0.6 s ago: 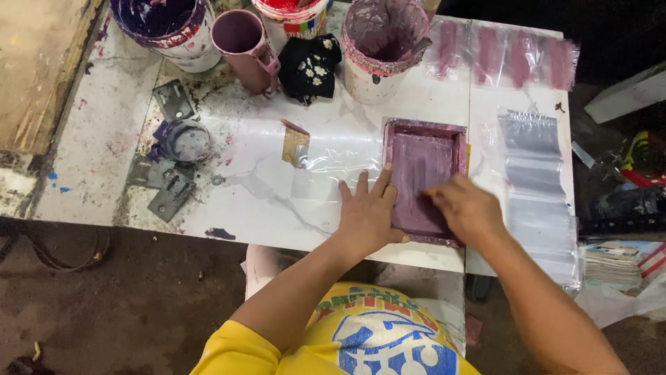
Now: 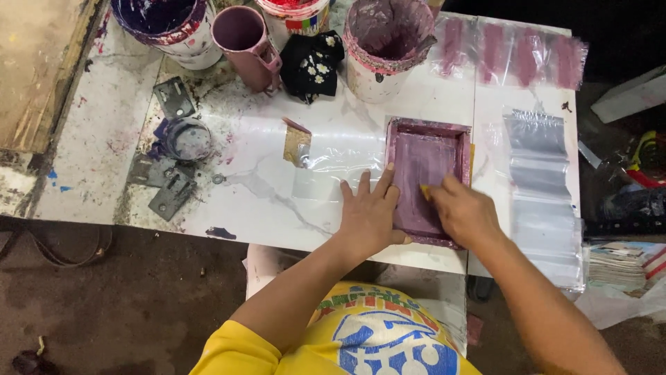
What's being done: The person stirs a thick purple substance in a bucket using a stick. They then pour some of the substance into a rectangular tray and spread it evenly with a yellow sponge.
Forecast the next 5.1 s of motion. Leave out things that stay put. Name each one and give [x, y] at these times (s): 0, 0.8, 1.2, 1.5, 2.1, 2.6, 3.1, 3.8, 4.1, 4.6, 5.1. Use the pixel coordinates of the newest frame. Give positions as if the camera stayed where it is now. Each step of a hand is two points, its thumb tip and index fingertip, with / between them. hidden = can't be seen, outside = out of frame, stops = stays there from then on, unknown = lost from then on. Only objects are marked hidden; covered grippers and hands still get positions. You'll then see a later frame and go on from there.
small yellow sponge: [427, 192] [422, 154] [423, 212] [434, 163] [426, 209] [429, 137] [419, 192] [430, 149] [424, 208] [435, 144] [426, 205]
right hand: [434, 197]/[431, 196] [423, 154]/[425, 155] [433, 216]/[431, 216] [439, 166]/[439, 162] [434, 217]/[430, 214] [431, 141]/[434, 138] [422, 195]/[422, 195] [431, 153]/[434, 149] [432, 214]/[427, 212] [436, 147]/[437, 143] [434, 219]/[427, 213]

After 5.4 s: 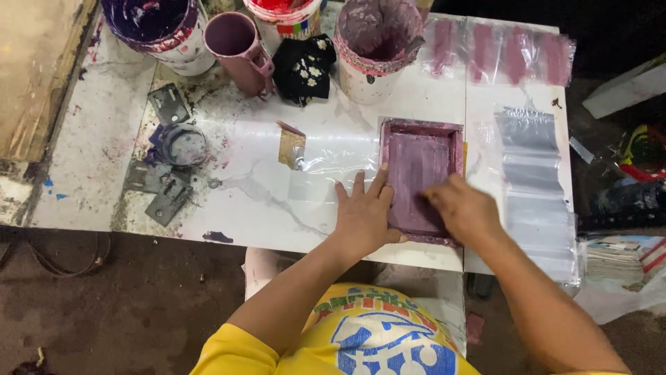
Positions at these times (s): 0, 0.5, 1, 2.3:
small yellow sponge: [427, 195] [423, 155] [423, 202] [415, 145]
right hand: [433, 198]/[431, 193] [425, 160]/[427, 157] [429, 204]/[427, 201] [417, 147]/[419, 148]

